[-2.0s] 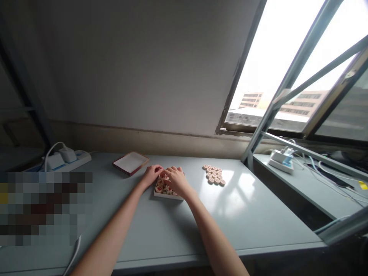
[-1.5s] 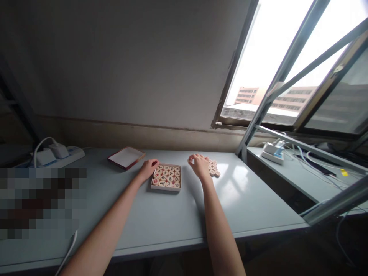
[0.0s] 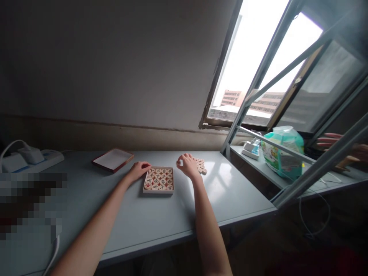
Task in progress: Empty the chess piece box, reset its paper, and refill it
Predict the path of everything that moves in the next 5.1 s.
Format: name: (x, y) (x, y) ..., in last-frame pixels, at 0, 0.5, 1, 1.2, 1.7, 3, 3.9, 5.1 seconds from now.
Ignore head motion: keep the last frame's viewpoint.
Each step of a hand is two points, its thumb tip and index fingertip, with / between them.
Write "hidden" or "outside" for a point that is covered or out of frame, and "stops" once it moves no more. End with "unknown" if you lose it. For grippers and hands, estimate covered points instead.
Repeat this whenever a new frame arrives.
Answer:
round wooden chess piece: (148, 185) (148, 185) (148, 185) (148, 185) (155, 174) hidden hidden hidden
right hand: (179, 163)/(179, 162) (188, 165)/(186, 165) (153, 183)/(149, 180) (152, 181)/(151, 180) (156, 178)/(154, 173) (165, 168)/(168, 166) (187, 158)/(188, 156) (165, 169)/(166, 168)

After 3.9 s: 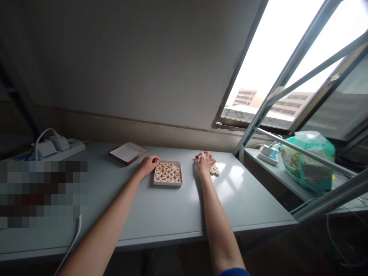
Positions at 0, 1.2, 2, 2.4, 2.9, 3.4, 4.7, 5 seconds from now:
right hand: (199, 157)/(200, 156) (176, 167)/(178, 165) (192, 159)/(194, 152) (188, 154)/(189, 149) (175, 175)/(176, 172) (179, 169)/(180, 167) (176, 182)/(175, 179) (179, 184)/(176, 180)

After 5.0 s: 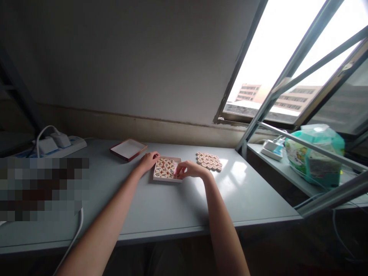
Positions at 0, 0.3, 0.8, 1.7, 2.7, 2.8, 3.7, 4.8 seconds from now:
round wooden chess piece: (177, 176) (184, 164) (200, 166) hidden hidden hidden hidden hidden
right hand: (180, 179)/(176, 175) (184, 166)/(182, 163) (201, 163)/(200, 161) (197, 142)/(196, 142) unknown

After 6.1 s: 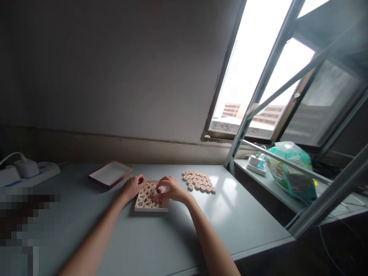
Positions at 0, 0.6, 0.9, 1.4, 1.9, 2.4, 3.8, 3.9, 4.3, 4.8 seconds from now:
round wooden chess piece: hidden hidden hidden (162, 192) (181, 184) (185, 185) hidden hidden hidden hidden
right hand: (159, 196)/(158, 189) (172, 189)/(170, 182) (157, 203)/(154, 199) (164, 197)/(162, 192) (181, 187)/(180, 183) (185, 182)/(185, 179) (170, 183)/(167, 176) (163, 190)/(158, 183) (154, 189)/(152, 183) (184, 173)/(183, 171)

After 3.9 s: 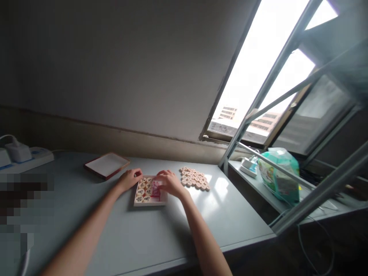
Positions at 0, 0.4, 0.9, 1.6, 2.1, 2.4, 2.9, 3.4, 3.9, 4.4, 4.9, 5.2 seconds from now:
round wooden chess piece: hidden hidden hidden hidden hidden (151, 185) (170, 171) hidden hidden hidden hidden hidden
round wooden chess piece: hidden hidden hidden hidden hidden hidden (144, 199) (144, 199) (144, 199) (142, 199) (167, 179) (179, 182)
right hand: (159, 184)/(155, 177) (151, 182)/(149, 176) (180, 169)/(180, 167) (155, 188)/(147, 184) (148, 188)/(147, 184) (152, 186)/(151, 184) (172, 173)/(168, 172) (149, 199)/(144, 194) (179, 178)/(176, 172) (141, 203)/(138, 196) (166, 181)/(164, 179) (178, 182)/(177, 180)

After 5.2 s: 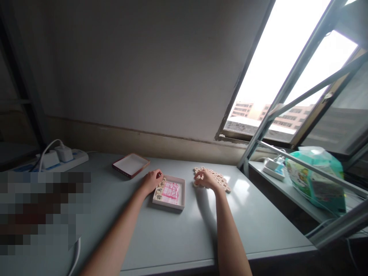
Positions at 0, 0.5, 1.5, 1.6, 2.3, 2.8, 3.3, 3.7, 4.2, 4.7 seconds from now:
open white chess box: (169, 192) (175, 202) (172, 202) (172, 202) (166, 206) (164, 204) (166, 200) (165, 205) stops
round wooden chess piece: hidden (167, 185) (186, 172) hidden hidden hidden hidden hidden hidden hidden
round wooden chess piece: hidden (164, 194) (164, 194) (164, 194) (164, 194) (160, 191) (193, 176) hidden hidden hidden
round wooden chess piece: (159, 191) (159, 191) (159, 191) (159, 191) (159, 191) (159, 191) (159, 191) (159, 191) (159, 205) (167, 198)
right hand: (197, 182)/(195, 180) (172, 190)/(168, 184) (186, 172)/(186, 171) (193, 171)/(192, 171) (169, 191)/(167, 187) (162, 195)/(162, 189) (192, 175)/(191, 170) (160, 204)/(155, 198) (157, 204)/(154, 199) (165, 195)/(165, 190)

